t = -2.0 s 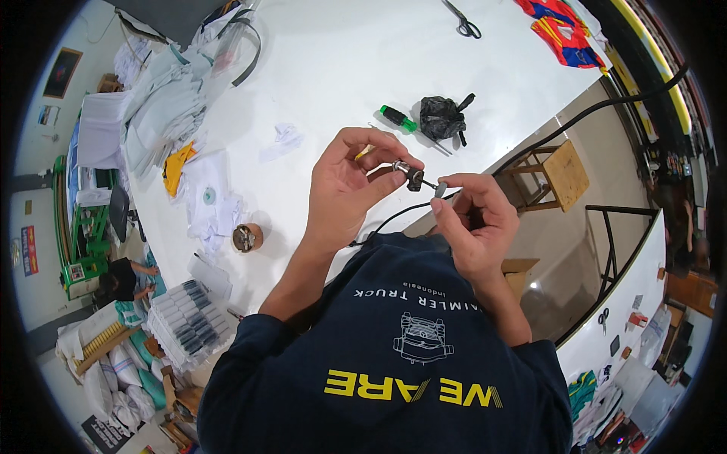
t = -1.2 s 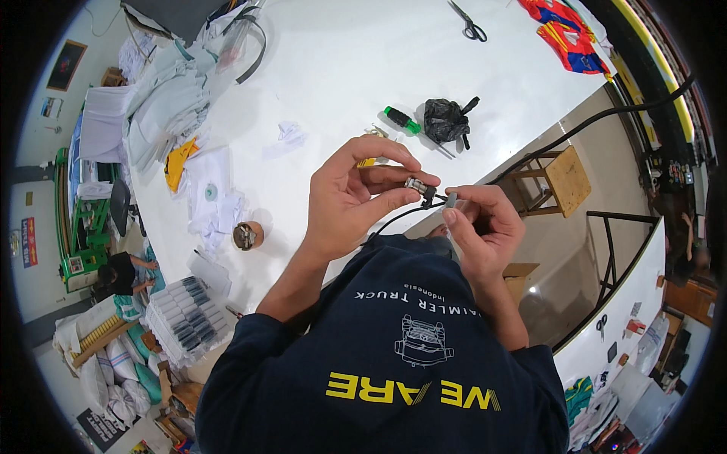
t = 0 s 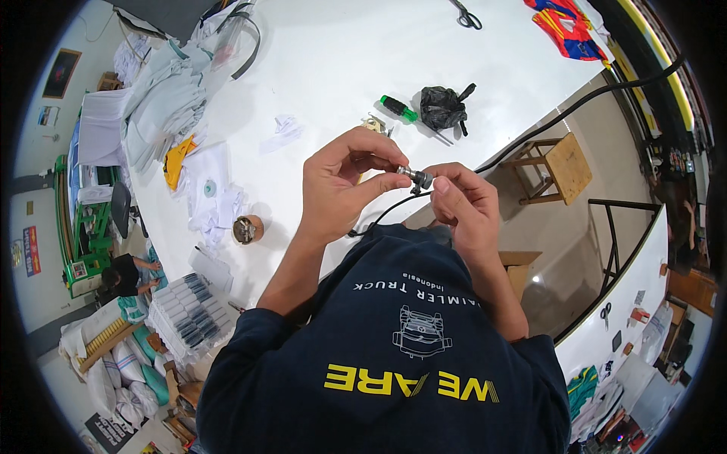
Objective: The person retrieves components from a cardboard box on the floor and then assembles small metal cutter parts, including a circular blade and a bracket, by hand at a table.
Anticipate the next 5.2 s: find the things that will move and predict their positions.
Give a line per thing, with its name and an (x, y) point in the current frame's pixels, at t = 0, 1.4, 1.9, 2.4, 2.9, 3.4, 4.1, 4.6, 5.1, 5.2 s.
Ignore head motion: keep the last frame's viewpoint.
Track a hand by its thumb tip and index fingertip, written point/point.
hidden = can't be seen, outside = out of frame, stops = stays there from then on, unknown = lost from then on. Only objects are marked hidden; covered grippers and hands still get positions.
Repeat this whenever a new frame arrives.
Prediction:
dark metal sharpener holder with sleeve: (413, 176) (420, 189) (418, 184) (412, 178) (412, 178) (409, 173) (404, 172) (406, 187) (323, 215) (310, 217)
small grey grinding wheel on a shaft: (428, 182) hidden (434, 187) (421, 180) (421, 182) (426, 173) (417, 174) (410, 179) (339, 222) (325, 224)
left hand: (404, 182)/(397, 153) (410, 194)/(412, 180) (407, 190)/(406, 172) (404, 178)/(409, 164) (404, 177)/(409, 164) (404, 184)/(403, 161) (405, 180)/(412, 160) (401, 181)/(405, 166) (327, 235)/(325, 197) (313, 235)/(310, 196)
right hand: (436, 182)/(426, 176) (432, 190)/(425, 194) (420, 196)/(424, 181) (420, 195)/(432, 171) (420, 195)/(431, 175) (427, 188)/(433, 163) (419, 189)/(426, 165) (432, 183)/(434, 162) (453, 179)/(445, 172) (453, 180)/(444, 174)

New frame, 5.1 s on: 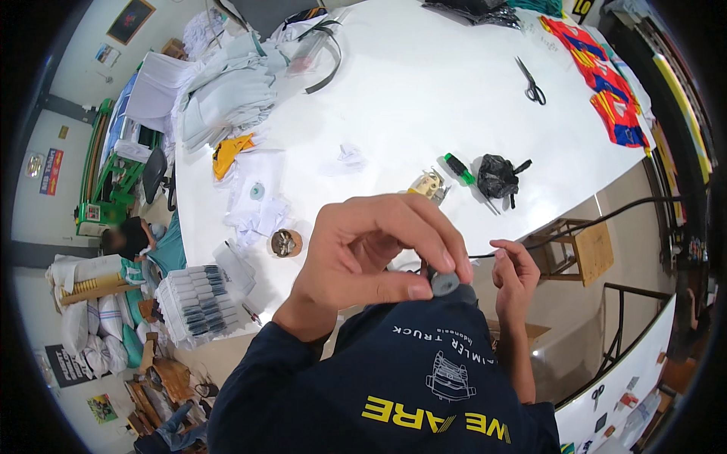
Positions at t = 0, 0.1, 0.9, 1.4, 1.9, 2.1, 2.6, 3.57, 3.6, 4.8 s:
dark metal sharpener holder with sleeve: (432, 275) (421, 274) (394, 203) (429, 218) (456, 241) (460, 238) (465, 238) (464, 249) stops
small grey grinding wheel on a shaft: (444, 284) (433, 283) (412, 204) (447, 219) (474, 243) (476, 242) (476, 243) (485, 251) stops
small silver metal cap nut: hidden hidden (382, 203) (416, 218) (444, 241) (448, 237) (449, 240) (452, 247) stops
left hand: (431, 292)/(437, 261) (420, 290)/(426, 257) (409, 220)/(403, 186) (437, 233)/(441, 198) (456, 252)/(472, 230) (458, 249)/(472, 230) (459, 250)/(474, 230) (466, 263)/(473, 236) stops
right hand: (501, 252)/(495, 243) (500, 252)/(493, 244) (474, 250)/(468, 244) (474, 251)/(465, 245) (469, 250)/(472, 233) (472, 253)/(481, 237) (472, 256)/(486, 237) (482, 260)/(494, 244) stops

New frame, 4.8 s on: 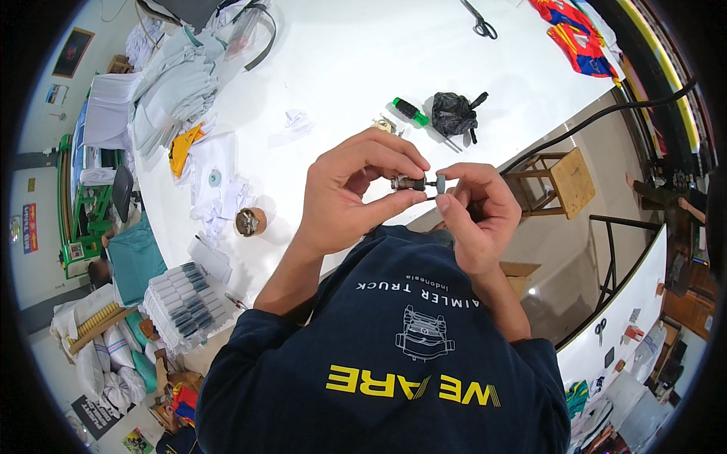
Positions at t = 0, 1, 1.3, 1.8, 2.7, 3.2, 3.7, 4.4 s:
dark metal sharpener holder with sleeve: (409, 183) (415, 182) (421, 186) (417, 184) (415, 182) (386, 163) (437, 163) (455, 170)
small grey grinding wheel on a shaft: (440, 184) (457, 177) (448, 169) (453, 172) (447, 185) (417, 173) (469, 181) (523, 193)
left hand: (419, 200)/(419, 171) (412, 193)/(417, 167) (417, 197)/(429, 169) (411, 186)/(420, 161) (408, 183)/(415, 155) (378, 171)/(380, 151) (425, 170)/(436, 161) (445, 169)/(452, 157)
right hand: (440, 195)/(446, 171) (462, 186)/(456, 169) (465, 171)/(445, 172) (460, 181)/(454, 169) (444, 197)/(454, 175) (417, 187)/(426, 173) (451, 189)/(455, 182) (521, 199)/(522, 197)

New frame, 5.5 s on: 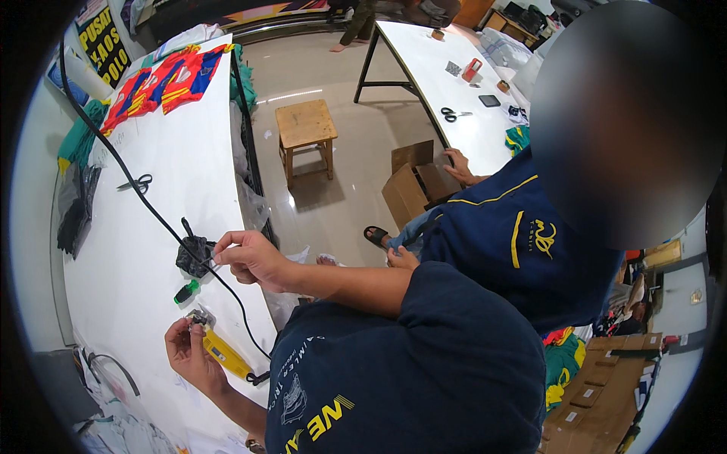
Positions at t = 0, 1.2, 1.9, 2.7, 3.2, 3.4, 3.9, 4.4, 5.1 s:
dark metal sharpener holder with sleeve: (199, 320) (194, 315) (209, 322) (212, 332) (201, 342) (201, 344) (199, 351) (253, 346) (258, 357)
small grey grinding wheel on a shaft: (212, 262) (125, 344) (141, 367) (139, 386) (195, 338) (182, 357) stops
left hand: (195, 327)/(186, 323) (200, 322)/(185, 315) (216, 327)/(201, 320) (209, 332)/(199, 328) (209, 336)/(196, 333) (209, 337)/(196, 334) (206, 344)/(198, 341) (256, 345)/(250, 341) (291, 365)/(291, 367)
right hand: (219, 260)/(221, 256) (220, 289)/(217, 282) (227, 314)/(224, 307) (243, 313)/(244, 313) (252, 289)/(255, 281) (244, 292)/(241, 281) (250, 288)/(240, 282) (250, 331)/(268, 338) (282, 360)/(292, 351)

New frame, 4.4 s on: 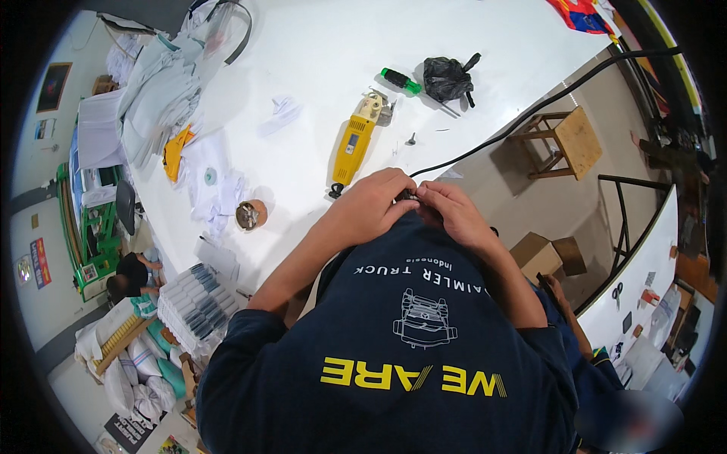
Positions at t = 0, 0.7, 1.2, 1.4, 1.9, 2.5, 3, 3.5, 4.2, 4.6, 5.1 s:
dark metal sharpener holder with sleeve: (406, 196) (402, 215) (399, 230) (390, 220) (394, 216) (388, 214) (386, 215) (391, 215) (386, 210) (386, 210) (374, 191)
small silver metal cap nut: hidden hidden (406, 232) (404, 220) (401, 213) (399, 214) (399, 212) (398, 212) (397, 207) (397, 207) (407, 190)
left hand: (413, 204)/(412, 193) (407, 256)/(398, 252) (403, 234)/(394, 247) (399, 228)/(386, 231) (398, 225)/(389, 219) (394, 221)/(386, 220) (394, 223)/(385, 216) (397, 226)/(388, 217) (390, 219)/(382, 211) (390, 219)/(383, 212) (381, 200)/(379, 192)
right hand: (422, 187)/(420, 210) (412, 246)/(422, 250) (413, 237)/(415, 225) (416, 220)/(414, 212) (407, 216)/(411, 218) (410, 218)/(406, 209) (409, 218)/(410, 223) (403, 210)/(407, 213) (403, 211)/(402, 212) (405, 197)/(399, 199) (414, 192)/(398, 177)

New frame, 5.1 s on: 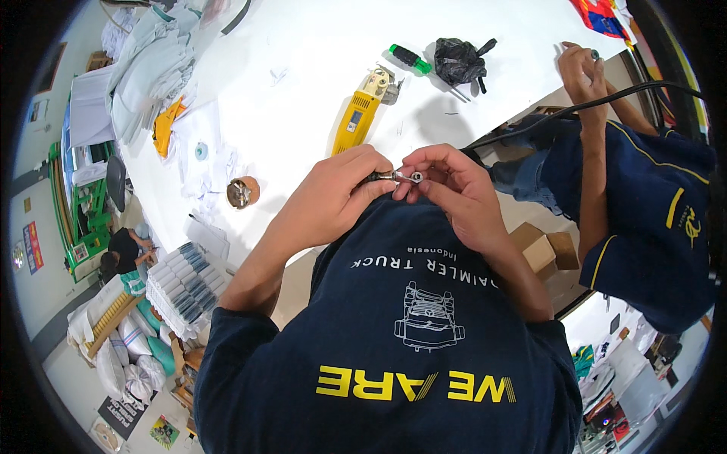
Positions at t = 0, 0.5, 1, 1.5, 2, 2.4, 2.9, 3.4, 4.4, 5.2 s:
dark metal sharpener holder with sleeve: (381, 176) (377, 174) (378, 166) (378, 163) (367, 153) (366, 138) (371, 134) (380, 130) (400, 129) (378, 125)
small silver metal cap nut: (417, 177) (426, 179) (437, 187) hidden hidden hidden hidden hidden (409, 107) (409, 107)
left hand: (388, 186)/(386, 177) (381, 187)/(385, 174) (384, 177)/(391, 168) (387, 178)/(396, 162) (376, 165)/(380, 150) (378, 145)/(373, 132) (384, 143)/(380, 133) (394, 137)/(385, 125) (402, 132)/(394, 125) (376, 106)/(379, 115)
right hand: (424, 180)/(409, 162) (414, 192)/(411, 169) (418, 189)/(418, 184) (426, 127)/(429, 125) (412, 114)/(410, 115) (383, 131)/(387, 146) (404, 126)/(403, 131) (407, 118)/(406, 120) (410, 135)/(403, 125) (419, 115)/(421, 116)

